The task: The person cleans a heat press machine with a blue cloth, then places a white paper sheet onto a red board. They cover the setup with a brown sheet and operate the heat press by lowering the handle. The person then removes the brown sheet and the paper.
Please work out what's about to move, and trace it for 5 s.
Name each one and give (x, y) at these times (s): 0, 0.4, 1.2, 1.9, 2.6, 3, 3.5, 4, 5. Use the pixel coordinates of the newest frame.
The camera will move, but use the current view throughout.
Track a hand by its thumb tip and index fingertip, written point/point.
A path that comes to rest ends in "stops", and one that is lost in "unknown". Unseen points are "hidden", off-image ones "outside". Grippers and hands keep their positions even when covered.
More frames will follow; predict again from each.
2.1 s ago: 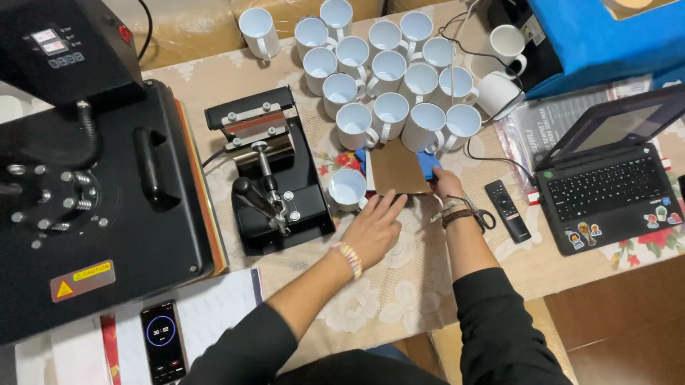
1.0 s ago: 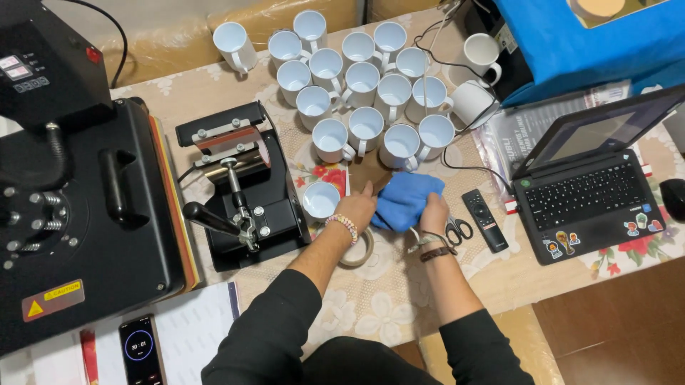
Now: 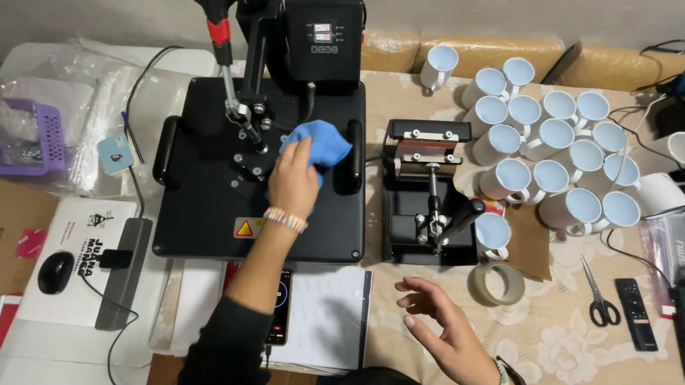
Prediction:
blue cloth: (319, 145) (318, 142) (308, 165) (213, 233) (211, 220) (217, 152) (221, 143) (238, 189) outside
left hand: (305, 168)/(309, 138) (324, 157)/(339, 154) (328, 181)/(339, 159) (229, 252)/(229, 222) (229, 235)/(224, 207) (220, 142)/(223, 131) (236, 142)/(250, 125) (218, 188)/(219, 163) (169, 142)/(168, 134)
right hand: (409, 318)/(405, 283) (384, 316)/(381, 292) (349, 214)/(333, 194) (345, 185)/(343, 160) (347, 182)/(342, 157) (346, 180)/(342, 155) (347, 174)/(343, 152) (261, 215)/(271, 147) outside

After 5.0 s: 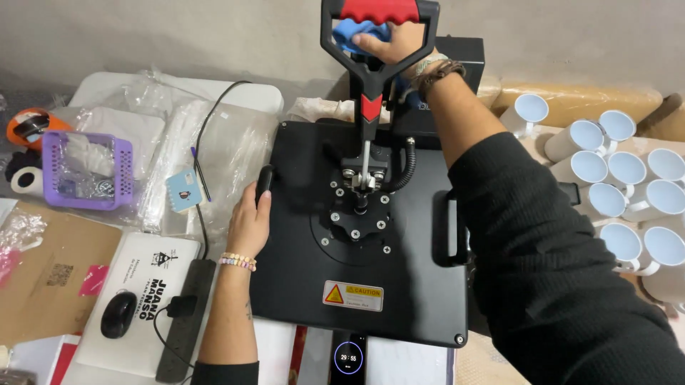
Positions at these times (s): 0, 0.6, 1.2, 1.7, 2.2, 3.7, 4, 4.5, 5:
blue cloth: (362, 36) (455, 75) (440, 74) (457, 102) (475, 108) (357, 234) (410, 254) (539, 376) outside
left hand: (264, 194)/(257, 182) (264, 195)/(258, 183) (260, 195)/(255, 184) (262, 192)/(256, 181) (261, 193)/(256, 182) (264, 188)/(256, 184) (266, 191)/(258, 186) (249, 275)/(231, 265) (268, 367)/(239, 358)
right hand: (354, 39)/(388, 39) (456, 55)/(433, 51) (439, 92)/(404, 63) (439, 122)/(423, 91) (450, 128)/(434, 102) (333, 237)/(320, 220) (391, 260)/(378, 247) outside/(513, 375) outside/(422, 375)

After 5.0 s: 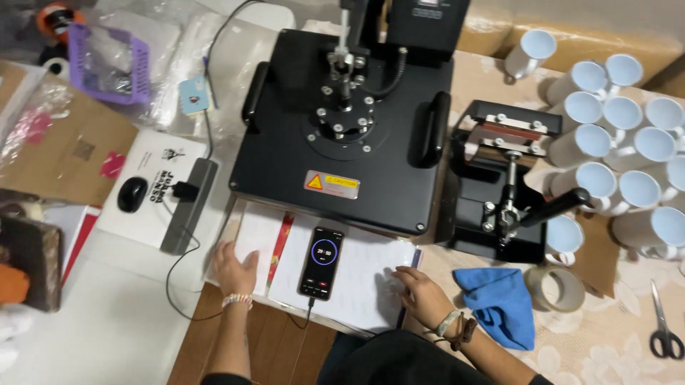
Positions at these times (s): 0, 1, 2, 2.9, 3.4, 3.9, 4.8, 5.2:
black swing-away heat press head: (345, 123) (345, 123) (345, 123) (321, 113) (314, 112) (272, 81) (262, 31) (260, 51)
white paper strip: (255, 241) (203, 264) (463, 274) (425, 197) (416, 188) (328, 176) (250, 115) (314, 248)
left hand: (257, 251)/(233, 242) (191, 271)/(187, 267) (258, 127)/(250, 89) (223, 97)/(218, 69) (76, 244)/(83, 235) (134, 263)/(137, 257) (108, 304)/(112, 300) (144, 255)/(147, 252)
right hand: (402, 294)/(391, 275) (358, 302)/(356, 289) (478, 275)/(483, 260) (407, 167)/(399, 137) (397, 161)/(386, 137) (298, 151)/(319, 141) (226, 82)/(243, 80) (323, 213)/(327, 206)

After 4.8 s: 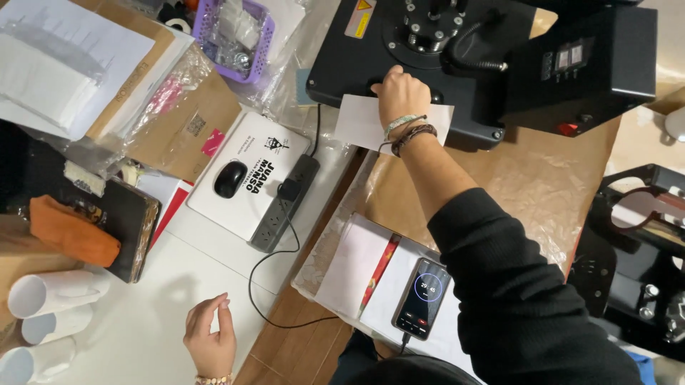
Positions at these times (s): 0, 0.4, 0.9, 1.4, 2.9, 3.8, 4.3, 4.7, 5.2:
white paper strip: (392, 126) (454, 293) (501, 340) (506, 333) (512, 332) (512, 332) (512, 332) (498, 322) (516, 337)
smartphone showing a timer: (423, 298) (423, 298) (423, 298) (428, 290) (213, 228) (264, 181) (259, 189) stops
left hand: (221, 302)/(225, 298) (264, 258)/(268, 255) (399, 286)/(390, 255) (440, 315)/(418, 272) (227, 251)/(199, 222) (276, 200)/(249, 171) (252, 181)/(228, 164) (423, 317)/(422, 295) (442, 345)/(440, 326)
right hand: (372, 85)/(394, 87) (467, 256)/(468, 248) (535, 326)/(531, 328) (522, 322)/(535, 313) (405, 285)/(414, 264) (441, 313)/(453, 295) (476, 329)/(485, 314) (502, 379)/(530, 347) (564, 380)/(575, 367)

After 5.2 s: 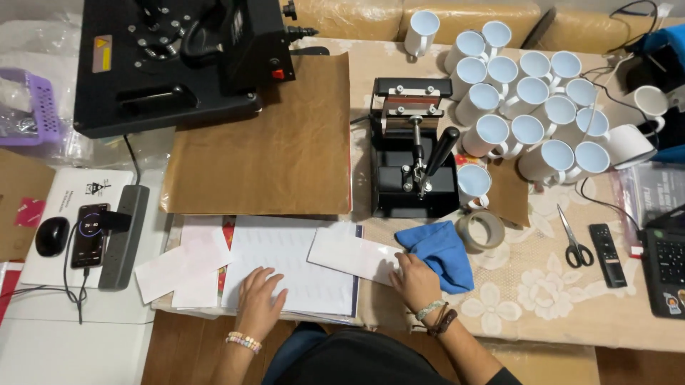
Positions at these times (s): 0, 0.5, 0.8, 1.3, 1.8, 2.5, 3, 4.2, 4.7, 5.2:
large glossy brown sheet: (262, 144) (266, 148) (261, 146) (261, 148) (260, 149) (259, 143) (258, 142) (271, 271) (274, 299) (289, 278)
left hand: (286, 290)/(282, 276) (164, 209)/(162, 208) (166, 198)/(167, 194) (158, 209)/(172, 200) (162, 208)/(172, 202) (162, 207)/(172, 200) (176, 210)/(178, 206) (146, 365)/(153, 357) (163, 329)/(169, 324) (202, 246)/(200, 246)
right hand: (393, 270)/(398, 256) (362, 211)/(364, 215) (353, 218)/(352, 209) (348, 222)/(348, 214) (346, 210)/(348, 208) (349, 180)/(353, 178) (350, 169)/(351, 170) (394, 355)/(394, 361) (376, 330)/(375, 337) (368, 243)/(372, 244)

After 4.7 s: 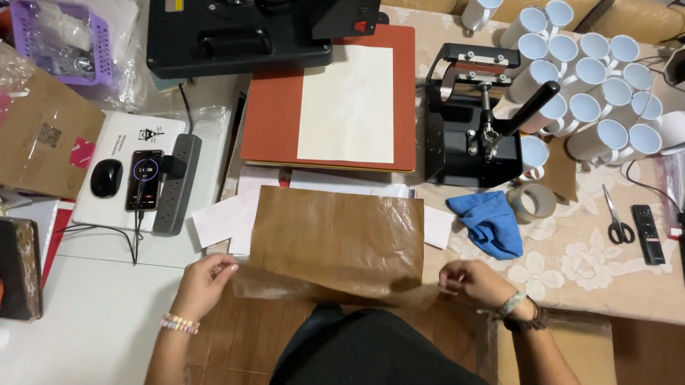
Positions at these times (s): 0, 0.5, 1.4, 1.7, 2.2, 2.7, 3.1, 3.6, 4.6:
white paper strip: (437, 227) (437, 227) (437, 227) (437, 227) (437, 227) (424, 214) (400, 218) (435, 219) (446, 230)
large glossy brown sheet: (336, 251) (337, 240) (414, 263) (531, 270) (605, 247) (598, 246) stops
pack of white paper in plastic sleeve: (348, 183) (348, 183) (348, 183) (348, 183) (348, 183) (348, 183) (348, 183) (361, 191) (357, 203)
left hand: (233, 269)/(237, 265) (259, 199)/(258, 198) (380, 230)/(382, 222) (461, 249)/(461, 245) (543, 265)/(547, 259) (327, 253)/(321, 246) (302, 228)/(284, 218) (312, 224)/(286, 221) (317, 233)/(312, 226)
right hand: (443, 283)/(442, 289) (417, 210)/(421, 211) (544, 240)/(536, 239) outside (678, 169)/(675, 165) (452, 240)/(452, 215) (414, 249)/(421, 203) (430, 251)/(463, 226) (404, 244)/(422, 233)

